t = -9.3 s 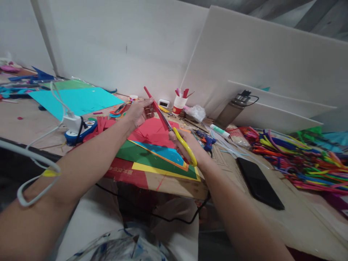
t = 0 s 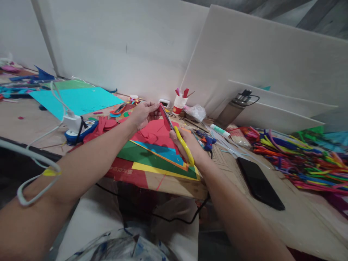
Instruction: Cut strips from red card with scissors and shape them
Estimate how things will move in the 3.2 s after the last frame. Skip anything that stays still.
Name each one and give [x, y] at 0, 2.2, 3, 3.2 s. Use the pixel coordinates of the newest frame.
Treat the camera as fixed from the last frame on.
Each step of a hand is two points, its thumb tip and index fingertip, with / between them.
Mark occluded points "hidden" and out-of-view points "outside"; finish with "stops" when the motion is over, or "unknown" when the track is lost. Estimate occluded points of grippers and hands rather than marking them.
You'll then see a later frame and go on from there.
yellow and red handled scissors: [176, 135] [177, 135] [186, 131] [183, 136]
narrow red card strip: [165, 118] [166, 120] [165, 125] [159, 120]
left hand: [161, 103]/[159, 107] [161, 106]/[162, 109] [155, 103]/[156, 106] [150, 98]/[152, 101]
right hand: [170, 131]/[170, 138] [170, 130]/[171, 139] [180, 122]/[177, 132] [172, 134]/[177, 136]

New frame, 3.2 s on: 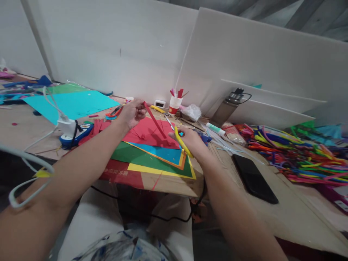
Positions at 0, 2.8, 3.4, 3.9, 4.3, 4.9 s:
yellow and red handled scissors: [178, 136] [163, 152] stops
narrow red card strip: [154, 121] [151, 132] [152, 131] [145, 129] [142, 131] hidden
thin red card offcut: hidden hidden [145, 134] [142, 113] [141, 114] [157, 108]
left hand: [145, 101]/[146, 103] [148, 109]/[147, 112] [146, 107]/[145, 110] [141, 103]/[141, 104] [137, 100]/[136, 102] [163, 105]/[167, 103]
right hand: [167, 134]/[173, 136] [155, 119]/[156, 120] [146, 115]/[150, 114] [139, 119]/[141, 122] [137, 122]/[138, 124] unknown

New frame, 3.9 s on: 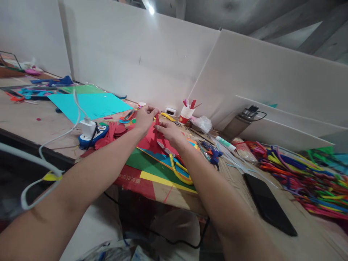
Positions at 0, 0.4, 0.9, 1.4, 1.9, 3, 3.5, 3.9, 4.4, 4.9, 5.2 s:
yellow and red handled scissors: [173, 160] [173, 160] [173, 160] [173, 160] [173, 160] [173, 160] [173, 160] [173, 160] [173, 158] [178, 152] [182, 148]
thin red card offcut: [157, 120] [156, 120] [181, 120] hidden hidden hidden hidden hidden hidden hidden hidden
wide tapered red card strip: hidden hidden hidden hidden hidden [164, 114] [166, 115] [156, 109] [155, 100] [152, 99] [152, 99]
left hand: [157, 110]/[157, 112] [154, 107]/[153, 109] [187, 118]/[192, 117] [192, 131]/[199, 133] [146, 84]/[147, 84] [169, 113]/[165, 115] [172, 115]/[167, 118] [163, 111]/[159, 112] [158, 108]/[157, 107] [155, 102]/[154, 103] [155, 103]/[153, 103]

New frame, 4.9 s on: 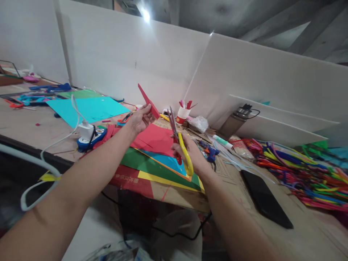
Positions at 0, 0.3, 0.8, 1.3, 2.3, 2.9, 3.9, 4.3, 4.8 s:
yellow and red handled scissors: [175, 152] [178, 147] stops
wide tapered red card strip: [148, 102] [148, 101] [155, 104] [156, 105] stops
left hand: [151, 104]/[150, 105] [151, 105]/[149, 105] [160, 110]/[157, 109] [161, 111]/[158, 110] [161, 111]/[159, 110] [162, 111]/[159, 110] [164, 113]/[162, 111] stops

